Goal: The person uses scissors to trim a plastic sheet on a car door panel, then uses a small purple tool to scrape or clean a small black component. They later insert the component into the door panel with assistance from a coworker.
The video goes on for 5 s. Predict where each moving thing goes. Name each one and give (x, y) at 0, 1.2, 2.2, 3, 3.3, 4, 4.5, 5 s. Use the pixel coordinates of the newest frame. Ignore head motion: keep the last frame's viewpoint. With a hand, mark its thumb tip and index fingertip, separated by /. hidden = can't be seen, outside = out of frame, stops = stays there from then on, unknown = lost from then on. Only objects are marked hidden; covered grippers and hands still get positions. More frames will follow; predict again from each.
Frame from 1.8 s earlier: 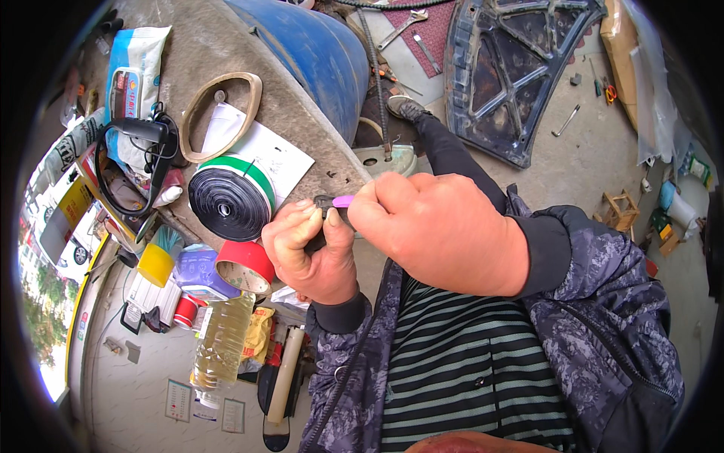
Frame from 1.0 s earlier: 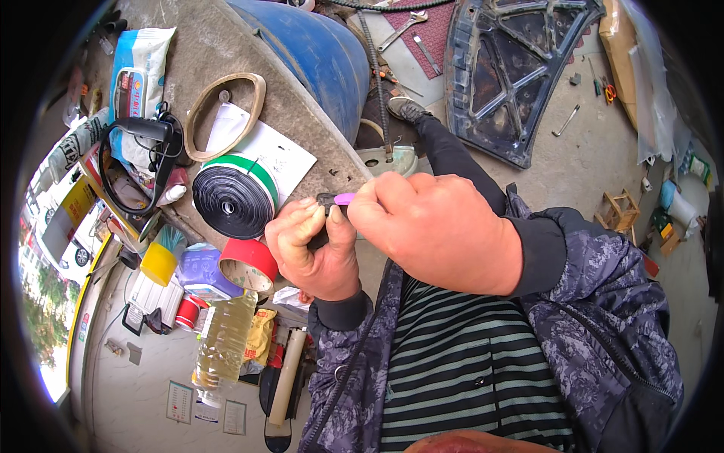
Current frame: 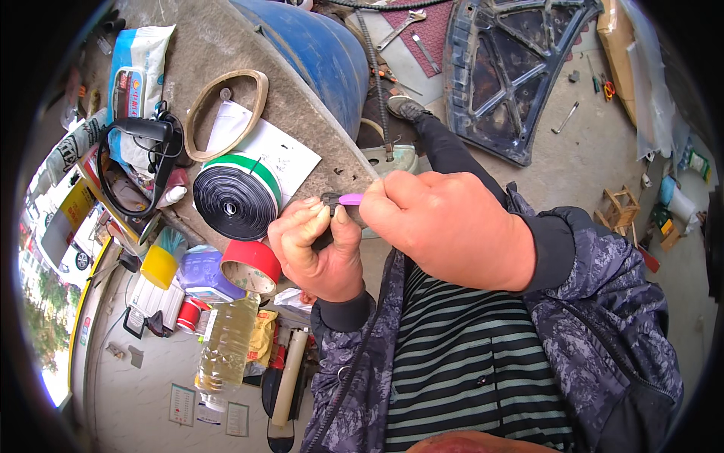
purple utility knife: (353, 199) (352, 198) (368, 196) (359, 201) (358, 199) (351, 195) (368, 190) (375, 193)
right hand: (395, 222)/(383, 208) (398, 219)/(384, 206) (396, 210)/(399, 199) (401, 220)/(385, 201) (399, 219)/(384, 199) (392, 216)/(385, 204) (387, 201)/(396, 189) (389, 203)/(397, 189)

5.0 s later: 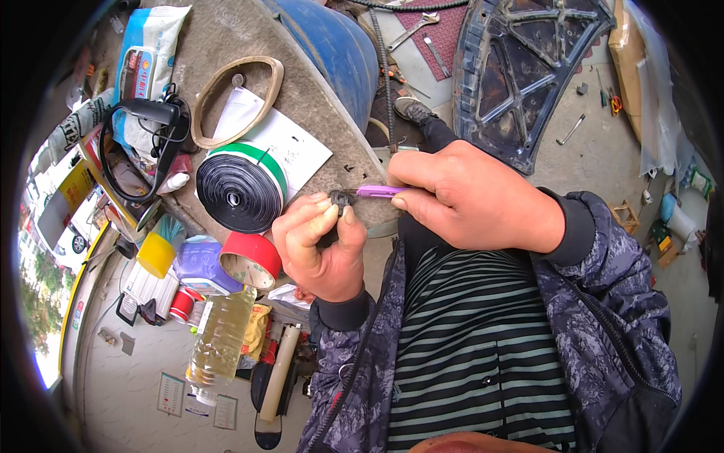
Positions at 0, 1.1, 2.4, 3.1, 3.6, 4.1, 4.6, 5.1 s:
purple utility knife: (385, 191) (384, 195) (381, 202) (376, 199) (362, 193) (385, 190) (370, 193) (359, 189)
right hand: (399, 202)/(407, 189) (400, 204)/(409, 192) (414, 215)/(412, 208) (414, 217)/(401, 199) (400, 214)/(402, 205) (401, 202)/(416, 193) (409, 211)/(399, 197) (400, 211)/(394, 195)

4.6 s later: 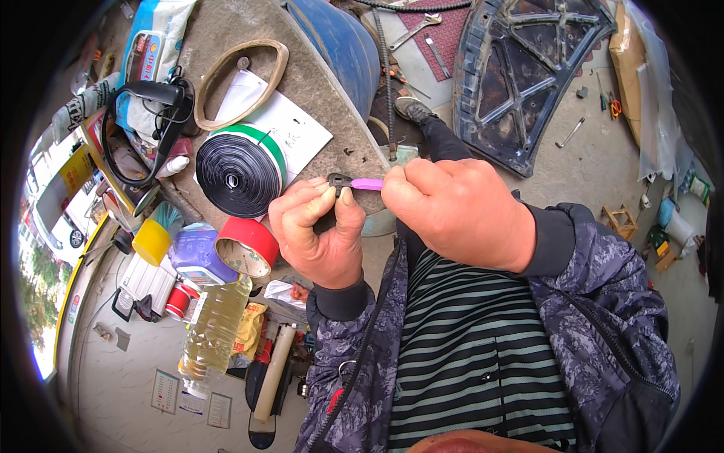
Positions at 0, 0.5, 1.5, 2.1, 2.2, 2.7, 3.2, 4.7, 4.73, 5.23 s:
purple utility knife: (370, 185) (359, 179) (370, 180) (379, 166) (382, 164) (344, 198) (360, 270) (395, 376) (393, 377) (379, 375)
small black plastic component: (338, 181) (336, 179) (337, 176) (334, 172) (334, 171) (332, 185) hidden hidden hidden (380, 376)
left hand: (354, 189)/(332, 197) (356, 188)/(331, 195) (352, 183)/(329, 189) (347, 180)/(324, 187) (348, 180)/(324, 187) (355, 193)/(326, 194) (375, 264)/(356, 268) (391, 372)/(383, 378) (391, 373)/(383, 379) (381, 368)/(370, 378)
right hand: (408, 202)/(399, 188) (399, 202)/(393, 186) (412, 200)/(403, 191) (393, 184)/(399, 174) (393, 181)/(402, 171) (364, 193)/(341, 184) (385, 272)/(383, 258) (405, 376)/(392, 377) (404, 376)/(391, 378) (383, 378)/(374, 373)

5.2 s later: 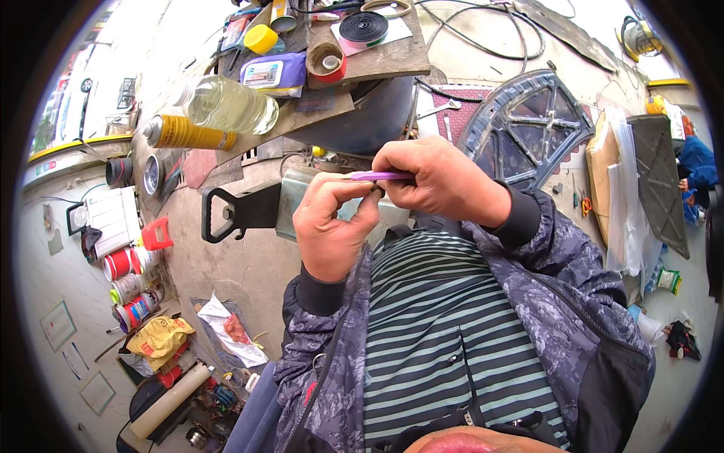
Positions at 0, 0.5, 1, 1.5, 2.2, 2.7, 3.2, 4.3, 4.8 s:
purple utility knife: (385, 176) (402, 137) (393, 119) (409, 76) (384, 101) (371, 99) (374, 101) (367, 50) (367, 50)
small black plastic component: (379, 191) (379, 155) (378, 141) (378, 127) (350, 113) (345, 106) (352, 113) (348, 129) (391, 289)
left hand: (378, 197)/(370, 186) (380, 168)/(368, 153) (382, 150)/(373, 134) (374, 136)/(366, 126) (353, 128)/(337, 118) (353, 121)/(338, 112) (356, 128)/(346, 114) (349, 149)/(329, 136) (382, 292)/(381, 277)
right hand: (384, 186)/(380, 173) (394, 156)/(385, 140) (394, 137)/(386, 123) (395, 96)/(394, 85) (412, 123)/(400, 100) (401, 127)/(393, 101) (407, 126)/(399, 106) (359, 155)/(341, 113) (395, 303)/(396, 283)

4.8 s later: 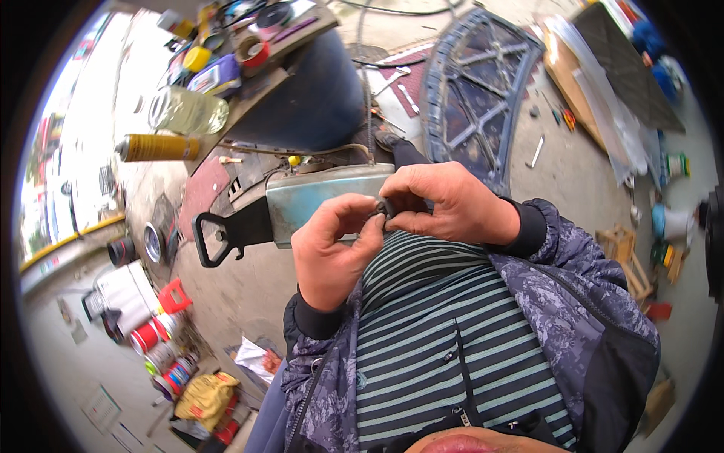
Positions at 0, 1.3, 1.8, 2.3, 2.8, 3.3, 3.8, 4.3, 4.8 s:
small black plastic component: (384, 210) (590, 269) (658, 257) (677, 247) (693, 241) (700, 215) (702, 162) hidden hidden
left hand: (376, 218)/(369, 200) (584, 257)/(586, 253) (659, 258)/(657, 250) (675, 245)/(681, 243) (693, 239)/(696, 243) (699, 215)/(702, 216) (700, 161)/(702, 158) unknown
right hand: (393, 223)/(385, 198) (592, 278)/(599, 265) (657, 262)/(658, 253) (677, 251)/(677, 243) (692, 243)/(691, 239) (699, 216)/(698, 214) (703, 162)/(700, 161) unknown

